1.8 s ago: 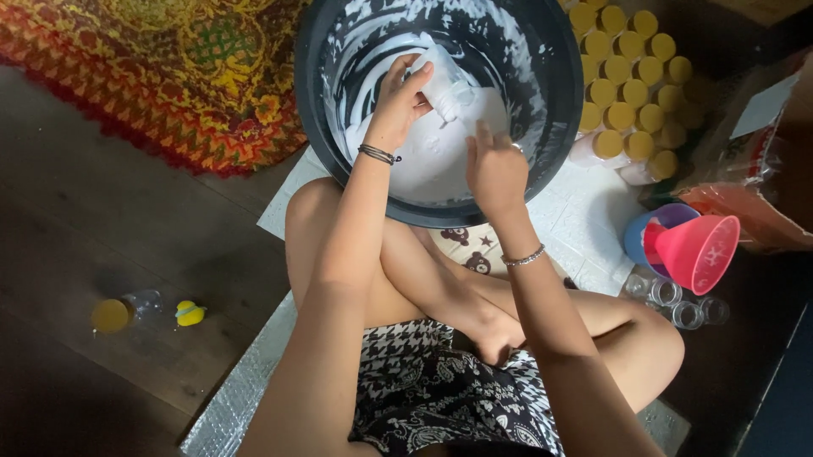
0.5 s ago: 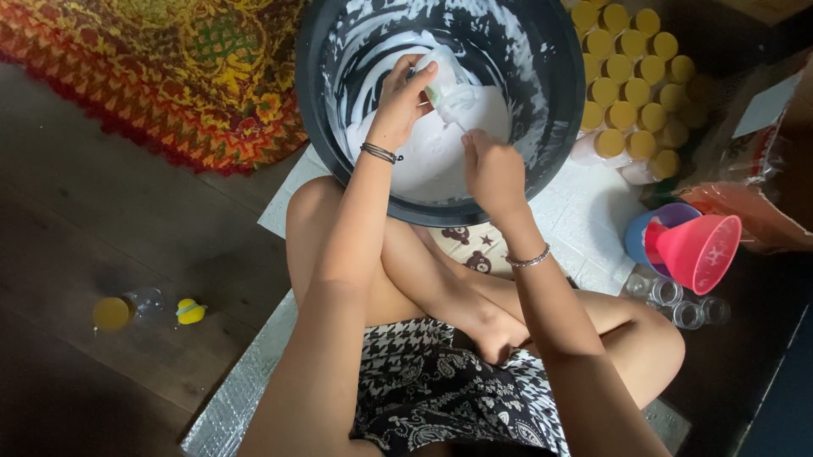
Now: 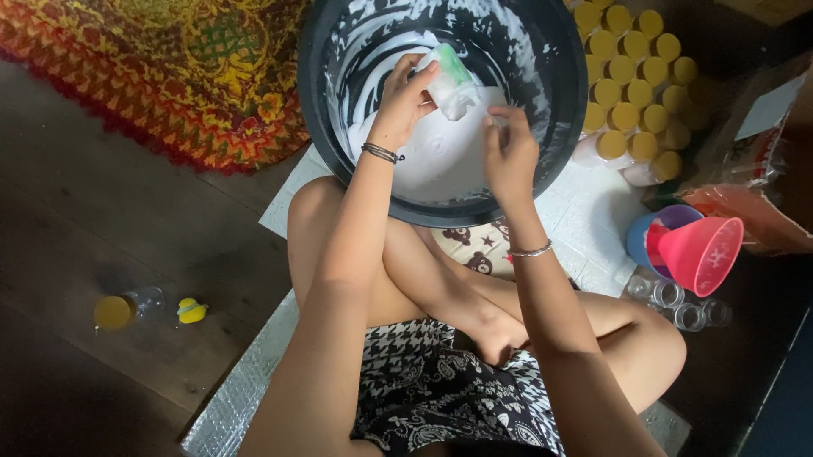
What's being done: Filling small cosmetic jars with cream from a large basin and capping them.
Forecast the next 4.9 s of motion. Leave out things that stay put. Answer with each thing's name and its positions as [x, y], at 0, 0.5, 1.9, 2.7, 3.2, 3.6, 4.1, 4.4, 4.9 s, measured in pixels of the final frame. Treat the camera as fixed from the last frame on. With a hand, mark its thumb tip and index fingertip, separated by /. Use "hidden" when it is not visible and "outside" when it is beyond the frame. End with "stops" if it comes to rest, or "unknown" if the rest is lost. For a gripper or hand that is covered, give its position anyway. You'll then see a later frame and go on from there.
green spatula with translucent handle: [475, 99] [472, 110] [460, 115] [477, 106] [464, 110] [475, 103] [460, 116] [470, 108] [475, 106]
right hand: [490, 124]/[490, 113] [481, 139]/[480, 127] [473, 135]/[477, 126] [492, 131]/[491, 122] [482, 127]/[470, 144] [490, 123]/[489, 115] [473, 138]/[475, 133] [486, 122]/[472, 143] [489, 129]/[494, 129]

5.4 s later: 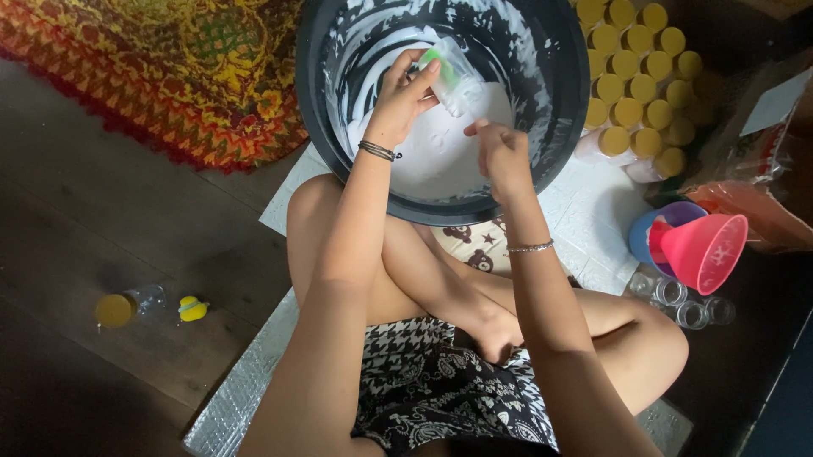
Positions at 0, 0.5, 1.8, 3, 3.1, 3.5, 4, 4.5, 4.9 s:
green spatula with translucent handle: [461, 107] [477, 96] [470, 101] [470, 103] [464, 108] [465, 108] [475, 99] [455, 111] [467, 105]
right hand: [483, 120]/[468, 136] [487, 119]/[490, 113] [480, 122]/[482, 116] [483, 127]/[486, 124] [479, 130]/[481, 127] [480, 121]/[464, 133] [486, 124]/[487, 117] [471, 133]/[460, 132] [486, 119]/[474, 117]

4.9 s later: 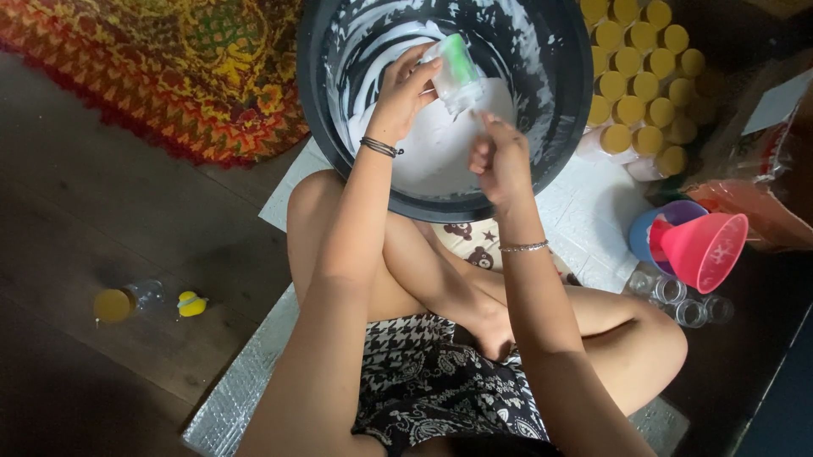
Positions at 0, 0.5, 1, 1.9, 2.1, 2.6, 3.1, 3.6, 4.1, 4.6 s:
green spatula with translucent handle: [471, 103] [474, 105] [466, 109] [457, 109] [468, 110] [478, 101] [456, 112] [480, 95] [457, 110] [478, 97]
right hand: [490, 117]/[478, 115] [491, 137]/[491, 124] [482, 130]/[466, 144] [476, 141]/[474, 137] [485, 134]/[469, 145] [494, 132]/[490, 123] [480, 134]/[464, 134] [488, 124]/[490, 121] [479, 126]/[466, 128] [494, 119]/[480, 118]

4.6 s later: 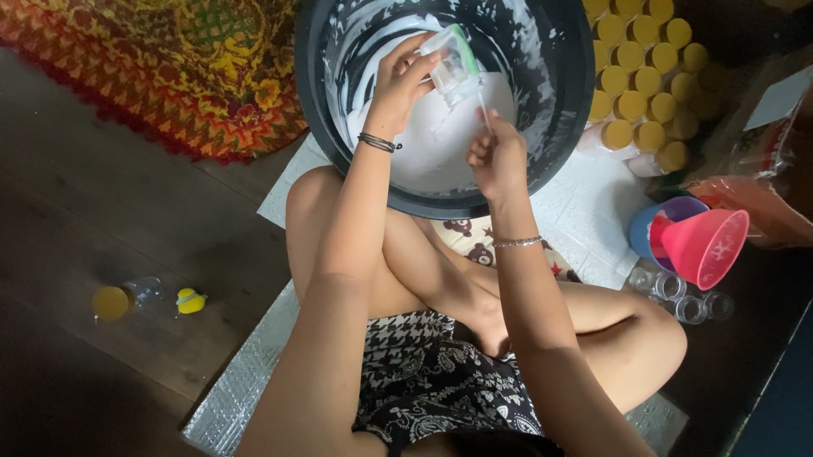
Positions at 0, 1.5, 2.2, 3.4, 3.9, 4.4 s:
green spatula with translucent handle: [479, 91] [475, 96] [470, 97] [469, 96] [478, 93] [449, 100]
right hand: [495, 114]/[481, 113] [484, 120]/[489, 113] [485, 113]/[471, 137] [488, 117]/[468, 123] [487, 114]/[479, 112] [473, 124]/[457, 123]

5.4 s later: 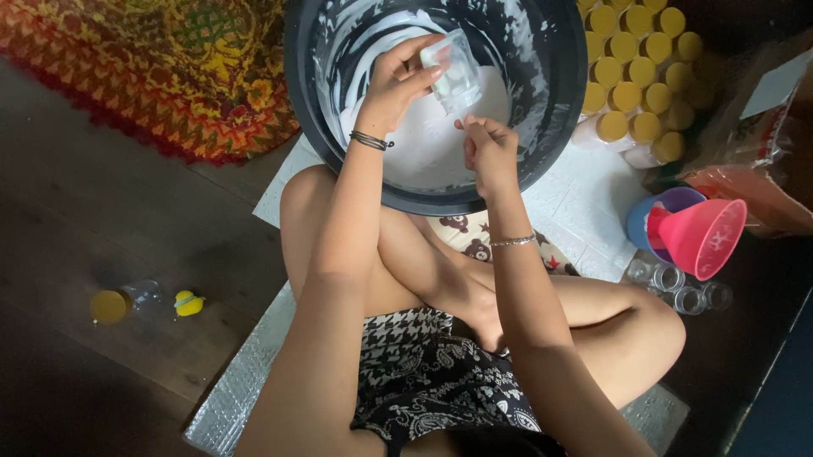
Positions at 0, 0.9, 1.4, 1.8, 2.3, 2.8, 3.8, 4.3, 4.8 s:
green spatula with translucent handle: [455, 103] [470, 99] [466, 97] [468, 91] [464, 94] [466, 94] [477, 92] [451, 106] [474, 94]
left hand: [437, 76]/[440, 41] [434, 67]/[436, 36] [432, 69]/[434, 37] [426, 59]/[427, 30] [428, 59]/[429, 34] [431, 65]/[434, 36] stops
right hand: [471, 118]/[459, 126] [493, 112]/[480, 119] [479, 122]/[485, 114] [472, 123]/[481, 114] [472, 139]/[475, 122] [473, 132]/[475, 117] [486, 118]/[488, 111] [465, 134]/[465, 134] [489, 126]/[475, 122]

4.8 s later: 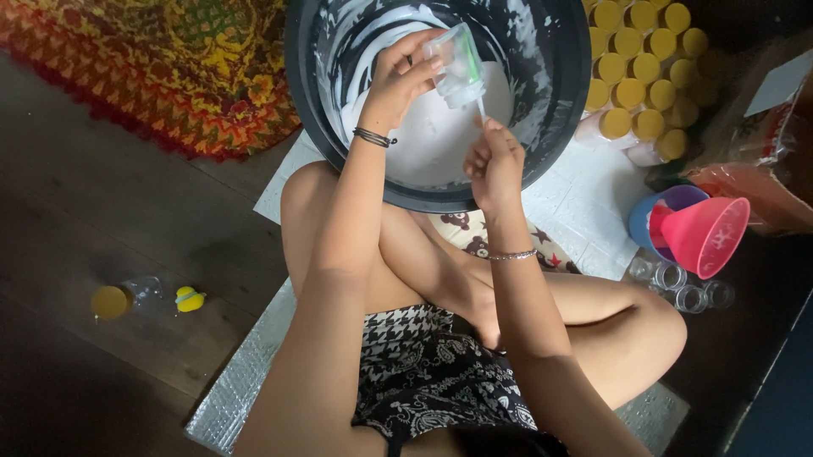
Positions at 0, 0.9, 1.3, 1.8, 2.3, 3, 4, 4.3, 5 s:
small clear plastic jar: [455, 65] [447, 56] [447, 56] [442, 51] [443, 52] [442, 56] [439, 52] [436, 52] [443, 56]
green spatula with translucent handle: [478, 93] [468, 101] [477, 92] [460, 99] [468, 93] [464, 97] [471, 92] [458, 101] [469, 91]
left hand: [437, 69]/[441, 36] [428, 62]/[430, 27] [428, 63]/[429, 28] [424, 57]/[422, 22] [423, 56]/[423, 23] [422, 59]/[424, 26] [419, 57]/[418, 23] [418, 58]/[418, 23] [424, 58]/[425, 27]
right hand: [492, 125]/[478, 121] [484, 132]/[468, 144] [499, 128]/[497, 128] [479, 147]/[486, 119] [495, 132]/[482, 162] [491, 136]/[488, 121] [495, 130]/[496, 133] [480, 142]/[485, 131] [489, 124]/[486, 119]

